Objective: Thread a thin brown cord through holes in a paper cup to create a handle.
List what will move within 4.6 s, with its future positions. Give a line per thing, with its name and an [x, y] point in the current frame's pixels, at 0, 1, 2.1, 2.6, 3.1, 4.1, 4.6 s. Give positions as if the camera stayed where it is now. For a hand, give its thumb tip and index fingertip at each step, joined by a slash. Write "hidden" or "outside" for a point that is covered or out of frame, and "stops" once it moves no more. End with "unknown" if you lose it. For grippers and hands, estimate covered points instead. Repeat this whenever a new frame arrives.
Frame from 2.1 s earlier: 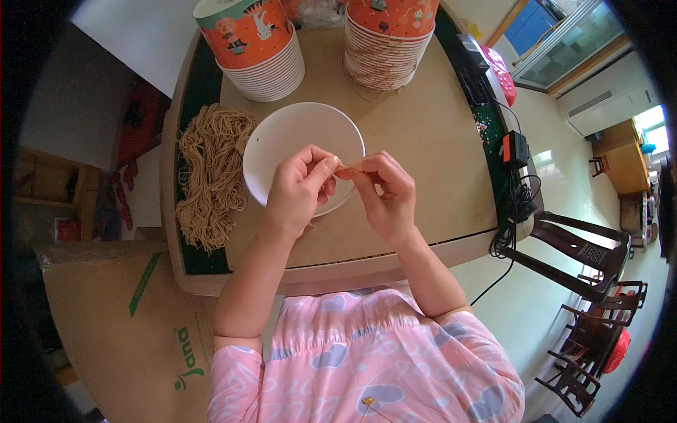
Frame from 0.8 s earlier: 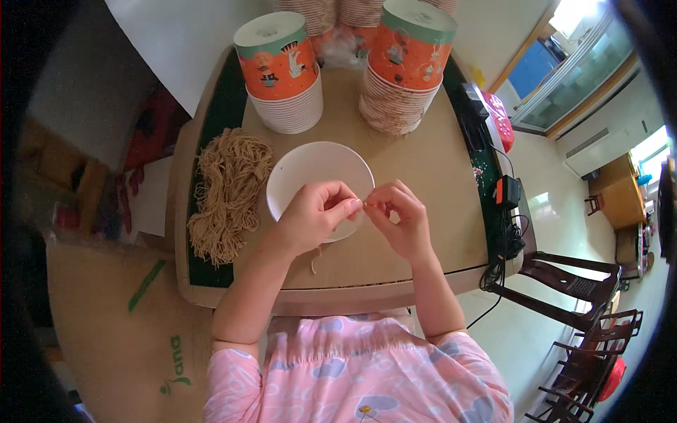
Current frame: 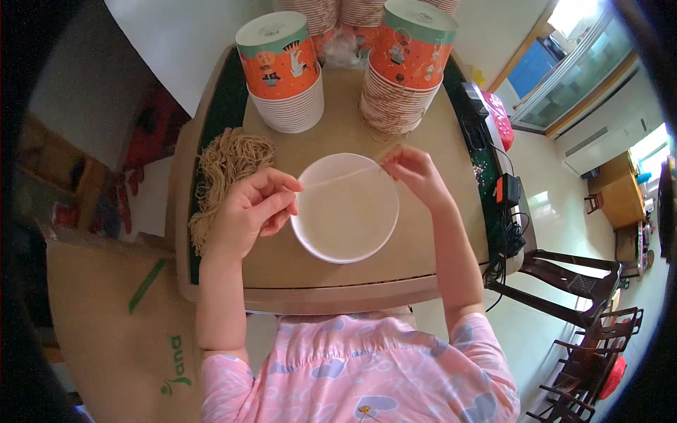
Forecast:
paper cup with white interior: [345, 207] [346, 201] [343, 195] [343, 195] [336, 171] stops
thin brown cord: [333, 179] [279, 192] [330, 176] [298, 244] [339, 258] [331, 209] [331, 208]
left hand: [290, 195]/[297, 187] [244, 203]/[253, 190] [282, 189]/[287, 164] [291, 277]/[292, 262] [339, 214]/[345, 198] [348, 249]/[333, 258] [344, 254]/[337, 256]
right hand: [386, 166]/[384, 165] [359, 153]/[357, 144] [355, 150]/[353, 129] [334, 288]/[328, 280] [373, 299]/[365, 298] [347, 263]/[349, 262] [349, 260]/[350, 259]

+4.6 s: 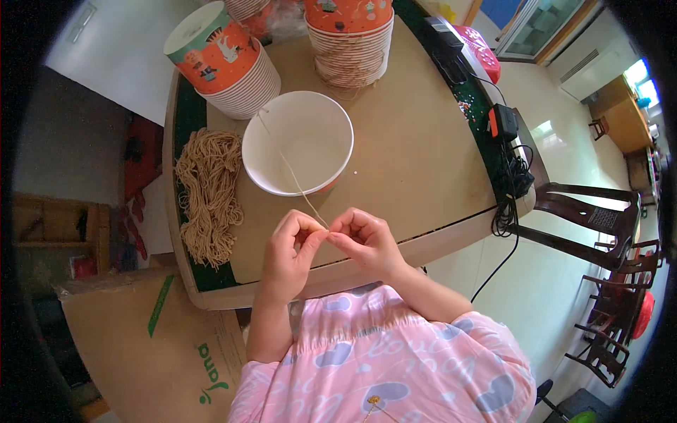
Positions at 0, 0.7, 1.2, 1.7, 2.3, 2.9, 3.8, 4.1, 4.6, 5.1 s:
paper cup with white interior: [297, 144] [297, 142] [295, 144] [288, 148] [282, 148] [279, 150] [286, 154] [286, 154] [290, 158] [291, 151]
thin brown cord: [297, 184] [319, 214] [324, 215] [322, 201] [326, 206] [312, 182] [333, 174] [332, 171] [277, 172] [334, 177]
left hand: [323, 230]/[316, 234] [315, 178]/[328, 168] [319, 178]/[330, 168] [317, 175]/[320, 172] [311, 169]/[312, 165] [312, 211]/[305, 172] [293, 177]/[288, 169] [311, 180]/[306, 162] [336, 187]/[328, 177] [323, 184]/[317, 178]
right hand: [330, 235]/[332, 234] [333, 189]/[336, 189] [332, 185]/[334, 187] [343, 175]/[346, 165] [324, 172]/[328, 162] [328, 169]/[326, 162] [325, 162]/[325, 156] [330, 157]/[330, 153] [340, 162]/[340, 159] [340, 168]/[341, 165]

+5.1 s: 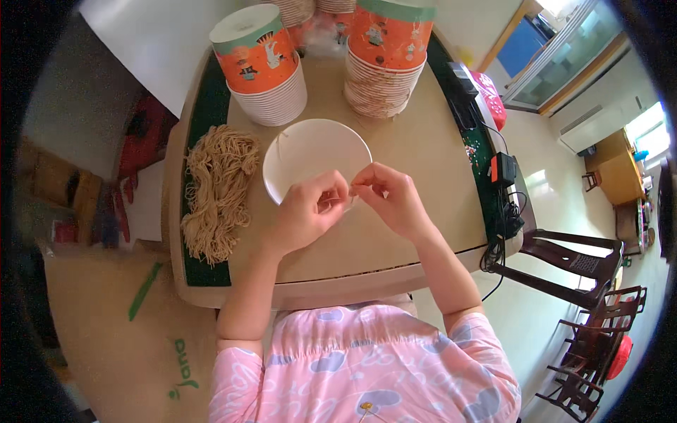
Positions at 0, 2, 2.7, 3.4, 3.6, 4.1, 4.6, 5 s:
paper cup with white interior: [317, 166] [305, 194] [305, 195] [306, 196] [303, 200] [308, 204] stops
thin brown cord: [351, 198] [342, 200] [345, 210] [340, 213] [338, 213] [339, 214] stops
left hand: [341, 203]/[337, 195] [339, 206]/[343, 206] [335, 214]/[342, 210] [332, 215]/[337, 212] [331, 213]/[335, 211] [331, 214]/[335, 212] [334, 216]/[337, 212] [337, 214]/[339, 214]
right hand: [357, 190]/[358, 188] [347, 213]/[347, 203] [347, 211]/[357, 207] [344, 218]/[350, 213] [343, 218]/[349, 215] stops

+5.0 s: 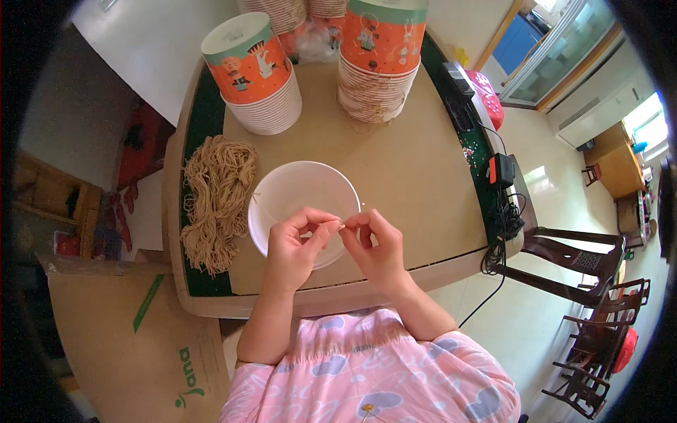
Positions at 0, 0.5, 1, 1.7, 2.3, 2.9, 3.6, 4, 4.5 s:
paper cup with white interior: [305, 215] [305, 213] [305, 214] [305, 216] [306, 216] [307, 218] [310, 225] [317, 240] [315, 232]
thin brown cord: [341, 225] [341, 225] [340, 226] [337, 223] [336, 225] [332, 223] [341, 217] [332, 217] [325, 209]
left hand: [334, 224]/[337, 223] [334, 223]/[334, 223] [330, 222]/[330, 223] [330, 220]/[329, 223] [329, 219]/[326, 220] [322, 217]/[319, 215] [332, 228]/[330, 226] [294, 217]/[300, 224] [308, 215]/[310, 207]
right hand: [343, 229]/[349, 228] [346, 232]/[350, 226] [344, 234]/[349, 230] [341, 230]/[344, 222] [340, 230]/[344, 229] [339, 229]/[340, 228] [350, 219]/[353, 214] [369, 224]/[370, 220] [350, 208]/[350, 195]

